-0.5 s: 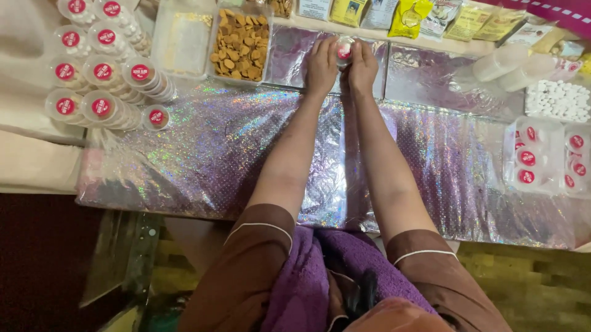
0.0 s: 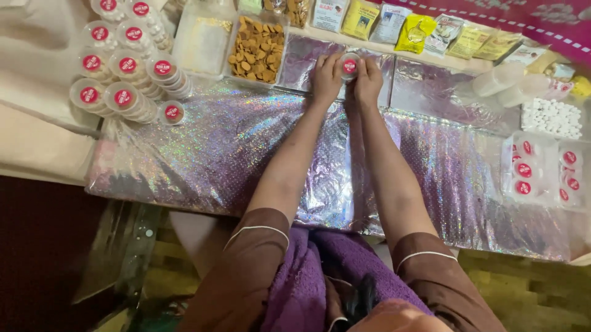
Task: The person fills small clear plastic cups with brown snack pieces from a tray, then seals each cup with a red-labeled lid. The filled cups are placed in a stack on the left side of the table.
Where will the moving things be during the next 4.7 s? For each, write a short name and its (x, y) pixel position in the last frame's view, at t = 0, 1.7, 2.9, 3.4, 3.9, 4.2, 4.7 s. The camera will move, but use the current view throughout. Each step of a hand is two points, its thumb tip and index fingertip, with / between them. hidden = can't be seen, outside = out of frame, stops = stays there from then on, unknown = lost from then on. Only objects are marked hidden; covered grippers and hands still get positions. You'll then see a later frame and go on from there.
clear cup with red-labeled lid: (349, 66) (187, 108) (177, 112) stops
left hand: (339, 60)/(343, 54) (104, 77)/(103, 98) unknown
right hand: (361, 59)/(354, 63) (194, 95)/(203, 100) (210, 47)/(217, 54) (347, 23)/(349, 32) (420, 69)/(422, 65) (435, 85)/(441, 81) (438, 91)/(454, 80)

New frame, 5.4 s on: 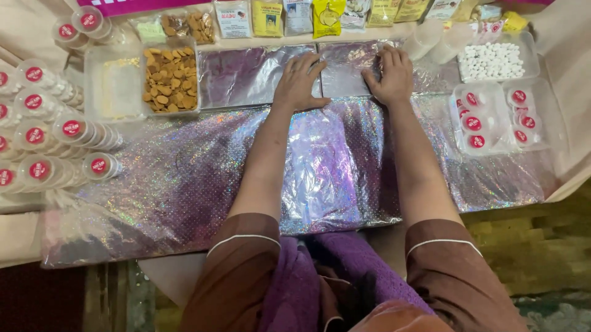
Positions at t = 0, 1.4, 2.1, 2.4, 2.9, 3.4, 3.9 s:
empty clear plastic cup: hidden hidden hidden hidden (445, 32) (387, 25) (325, 50)
left hand: (329, 100)/(326, 62) (330, 102)/(326, 64) (330, 103)/(326, 65) (330, 103)/(326, 64) (329, 104)/(325, 66) (329, 104)/(324, 66) (317, 106)/(314, 65)
right hand: (363, 68)/(378, 50) (366, 69)/(381, 53) (434, 42)/(448, 40) (419, 31)/(453, 22) (424, 20)/(459, 10) (375, 27)/(398, 18) (316, 52)/(336, 32)

